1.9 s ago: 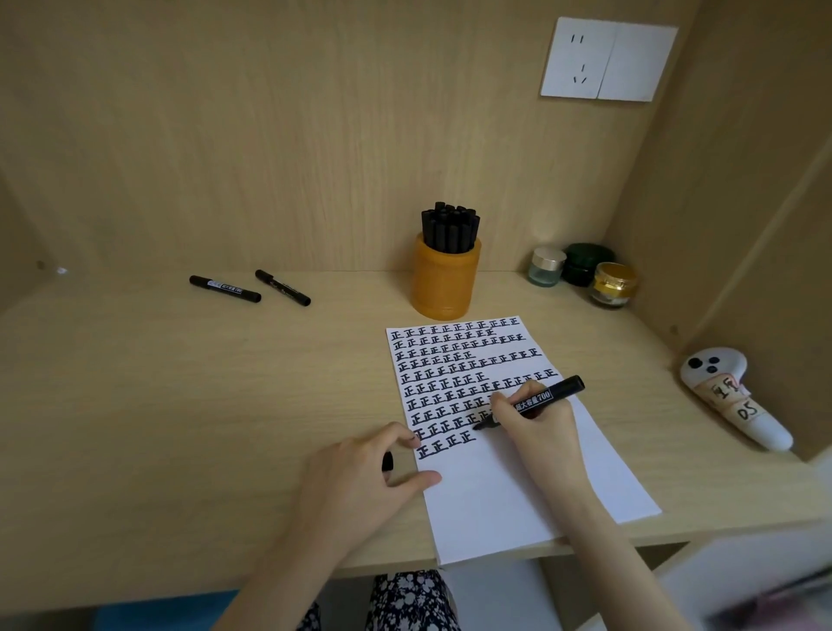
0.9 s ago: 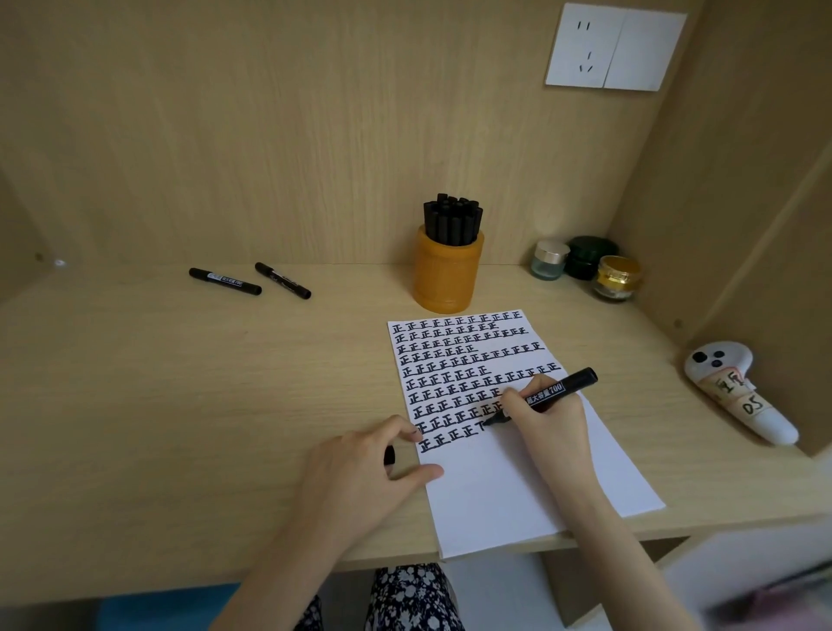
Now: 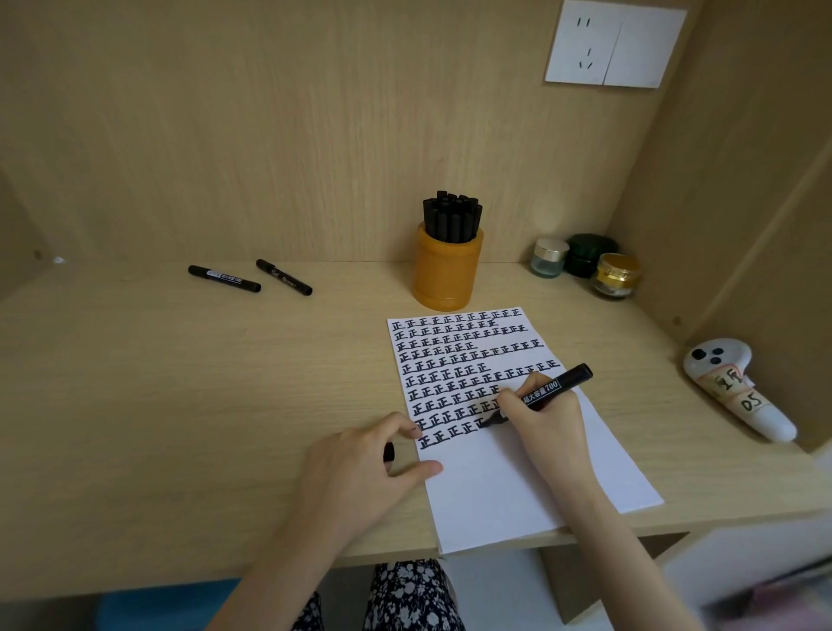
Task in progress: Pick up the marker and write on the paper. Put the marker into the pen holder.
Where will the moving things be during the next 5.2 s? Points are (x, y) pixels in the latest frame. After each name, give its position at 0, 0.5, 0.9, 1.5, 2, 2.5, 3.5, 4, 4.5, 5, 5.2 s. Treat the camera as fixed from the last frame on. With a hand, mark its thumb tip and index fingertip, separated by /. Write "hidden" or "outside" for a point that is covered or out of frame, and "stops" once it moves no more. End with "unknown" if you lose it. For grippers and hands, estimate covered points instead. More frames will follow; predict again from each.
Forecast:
black marker: (537, 396) (544, 395) (552, 391) (504, 383) (460, 394) (462, 372) (454, 274) (500, 135) (487, 145) (467, 177) (467, 187)
left hand: (447, 462)/(422, 430) (447, 460)/(422, 429) (439, 446)/(427, 421) (425, 437)/(412, 412) (429, 431)/(414, 407) (433, 404)/(420, 386) (446, 244)/(428, 219) (441, 225)/(443, 193) stops
right hand: (503, 393)/(521, 409) (509, 392)/(527, 410) (512, 375)/(526, 395) (474, 358)/(504, 391) (442, 386)/(444, 408) (438, 368)/(432, 378) (452, 261)/(457, 193) (507, 122)/(530, 80) (493, 131)/(508, 88) (466, 165)/(463, 129) (469, 170)/(465, 150)

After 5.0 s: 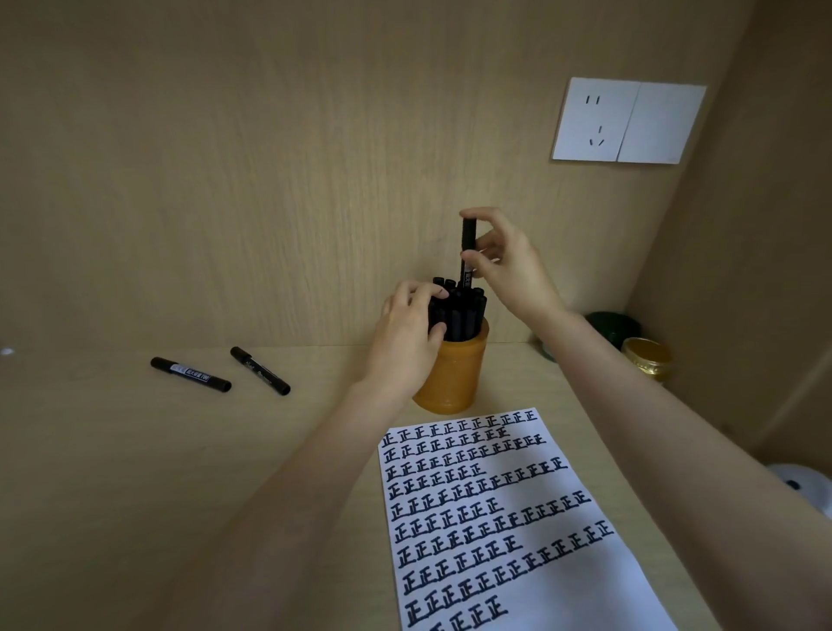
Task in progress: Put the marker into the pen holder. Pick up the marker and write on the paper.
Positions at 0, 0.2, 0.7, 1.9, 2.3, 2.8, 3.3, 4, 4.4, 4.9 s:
black marker: (467, 267) (468, 277) (464, 287) hidden hidden hidden hidden hidden hidden hidden
black marker: (260, 371) (260, 371) (260, 371) (260, 371) (260, 371) (267, 377) (375, 433) (455, 516) (470, 583) (604, 559)
left hand: (443, 318)/(444, 285) (445, 321)/(444, 286) (441, 326)/(445, 286) (414, 331)/(414, 293) (269, 399)/(300, 370) (280, 398)/(299, 390) (386, 416)/(395, 384) (426, 562)/(436, 556) outside outside
right hand: (466, 254)/(461, 215) (470, 260)/(464, 237) (467, 263)/(455, 257) (500, 277)/(484, 263) (453, 361)/(430, 354) (401, 432)/(378, 434) (357, 448)/(356, 411) (422, 515)/(429, 540) (447, 564)/(456, 610) (568, 524)/(549, 535)

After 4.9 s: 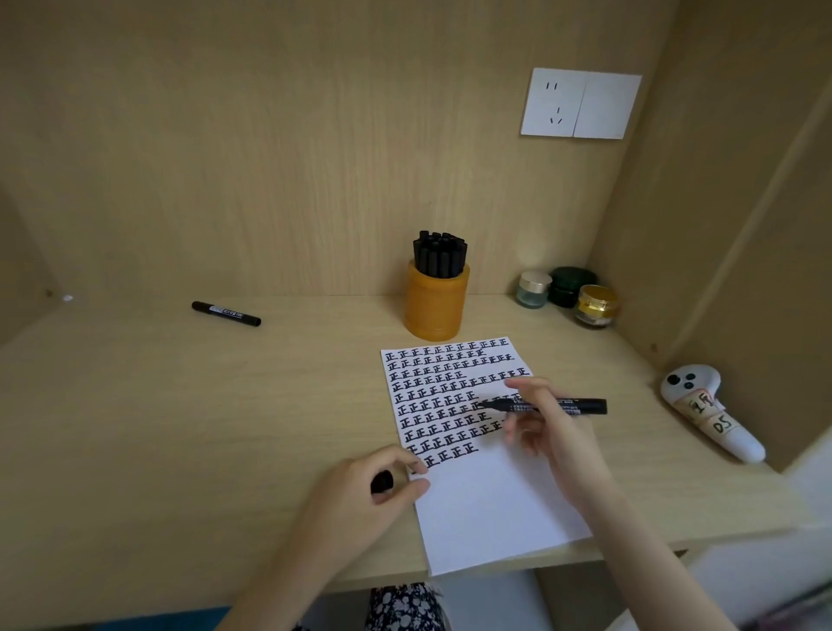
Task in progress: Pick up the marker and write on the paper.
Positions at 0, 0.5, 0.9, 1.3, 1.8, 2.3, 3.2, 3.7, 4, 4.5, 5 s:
black marker: (543, 406) (534, 411) (530, 413) (524, 414) (531, 414) (530, 414) (526, 415) (528, 415) (535, 414) (548, 413) (525, 407)
left hand: (434, 481)/(431, 474) (442, 508)/(440, 491) (442, 508)/(436, 490) (441, 508)/(439, 492) (440, 506)/(438, 492) (440, 506)/(439, 492) (439, 507)/(437, 492) (440, 505)/(438, 492) (441, 507)/(440, 493) (442, 505)/(441, 491) (428, 475)/(416, 438)
right hand: (520, 384)/(507, 392) (498, 398)/(499, 425) (497, 403)/(499, 426) (492, 406)/(498, 430) (500, 406)/(503, 427) (500, 413)/(503, 429) (495, 410)/(498, 430) (497, 415)/(501, 435) (505, 412)/(513, 430) (517, 398)/(523, 422) (498, 388)/(499, 401)

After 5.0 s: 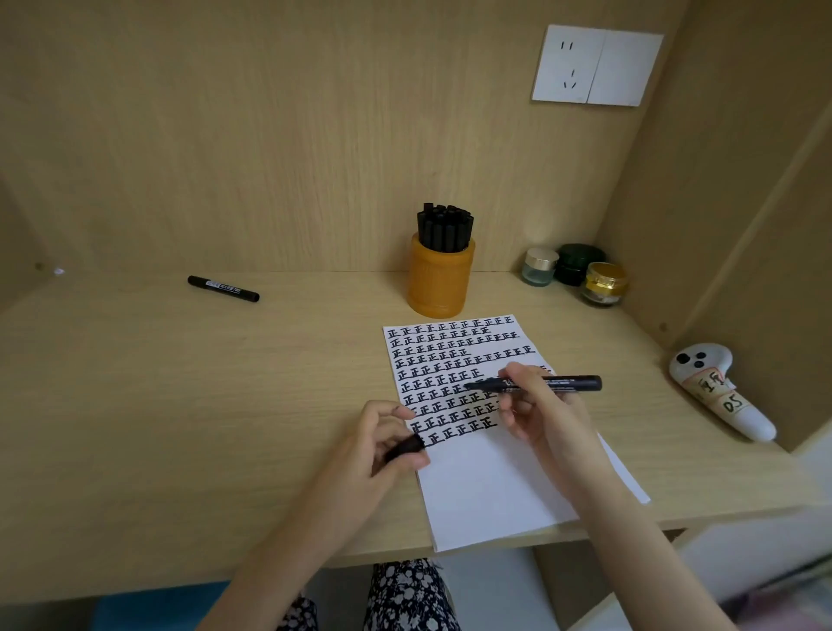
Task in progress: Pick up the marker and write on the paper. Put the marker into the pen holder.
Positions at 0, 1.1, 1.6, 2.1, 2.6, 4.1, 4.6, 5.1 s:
black marker: (536, 384) (451, 389) (429, 353) (451, 270) (479, 157) (450, 190) (447, 192) (451, 180)
left hand: (434, 452)/(421, 415) (425, 423)/(417, 410) (416, 354)/(411, 341) (445, 255)/(434, 243) (427, 214)/(430, 198) stops
right hand: (506, 364)/(507, 377) (425, 393)/(429, 392) (438, 350)/(460, 291) (446, 258)/(461, 194) (483, 145)/(506, 111) (449, 172)/(452, 151) (452, 167)/(449, 160) (455, 163)/(462, 144)

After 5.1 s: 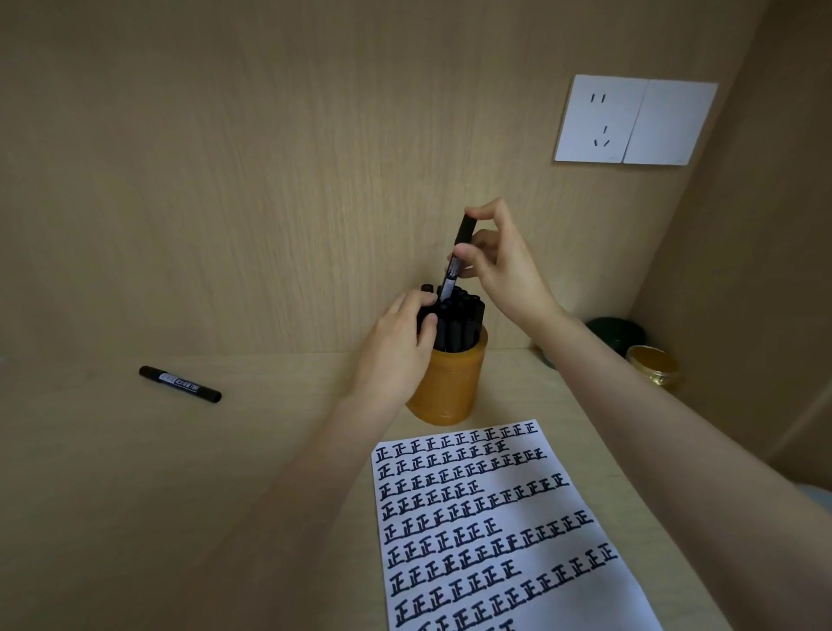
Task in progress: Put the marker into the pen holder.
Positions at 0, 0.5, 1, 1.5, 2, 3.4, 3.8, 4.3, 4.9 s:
black marker: (455, 263) (450, 276) (485, 246) (505, 249) (536, 265) (508, 299) (508, 297) (486, 297) (489, 297)
left hand: (430, 308)/(433, 288) (432, 307)/(432, 289) (449, 288)/(442, 273) (455, 295)/(453, 283) (454, 285)/(457, 279) (481, 320)/(445, 275) (470, 331)/(435, 273) (466, 336)/(442, 269) (461, 340)/(456, 313)
right hand: (460, 243)/(468, 220) (450, 259)/(457, 236) (503, 225)/(519, 203) (526, 231)/(550, 209) (553, 246)/(584, 220) (522, 282)/(542, 257) (520, 281)/(541, 255) (491, 276)/(501, 250) (495, 278)/(507, 251)

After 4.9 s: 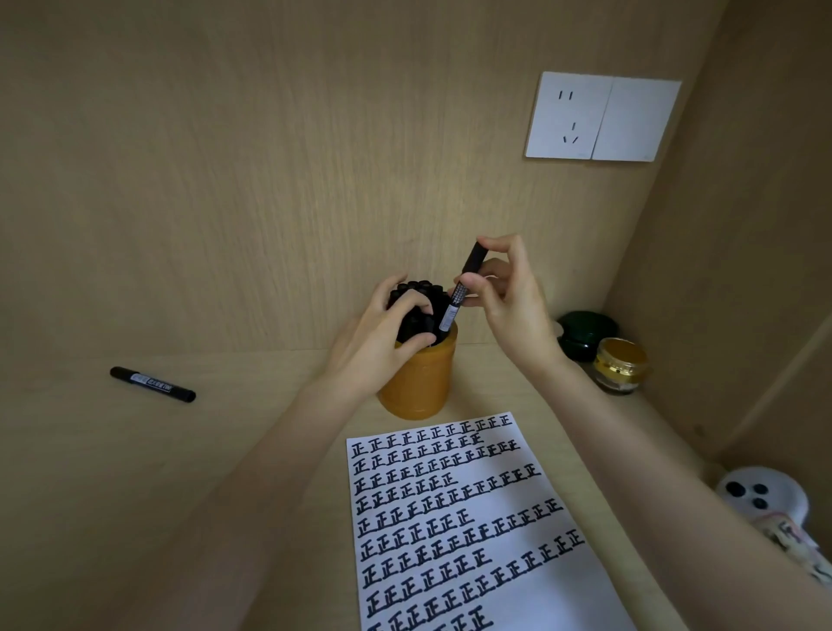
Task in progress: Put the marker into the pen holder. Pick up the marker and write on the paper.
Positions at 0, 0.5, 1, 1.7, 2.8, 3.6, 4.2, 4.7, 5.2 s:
black marker: (460, 291) (445, 312) (444, 308) (445, 315) (448, 320) hidden hidden hidden hidden
black marker: (152, 384) (152, 384) (152, 384) (152, 384) (152, 384) (152, 384) (146, 386) (210, 403) (309, 469)
left hand: (434, 334)/(429, 308) (430, 329)/(429, 309) (431, 322)/(425, 297) (434, 316)/(423, 283) (438, 315)/(423, 281) (189, 429)/(214, 404) (136, 413)/(177, 368) (228, 408)/(237, 384) (300, 518)/(283, 460)
right hand: (466, 272)/(477, 246) (447, 294)/(450, 260) (446, 287)/(449, 258) (442, 299)/(446, 271) (447, 327)/(444, 294) (319, 451)/(295, 443) (273, 477)/(266, 452) (249, 448)/(259, 419) (331, 445)/(312, 450)

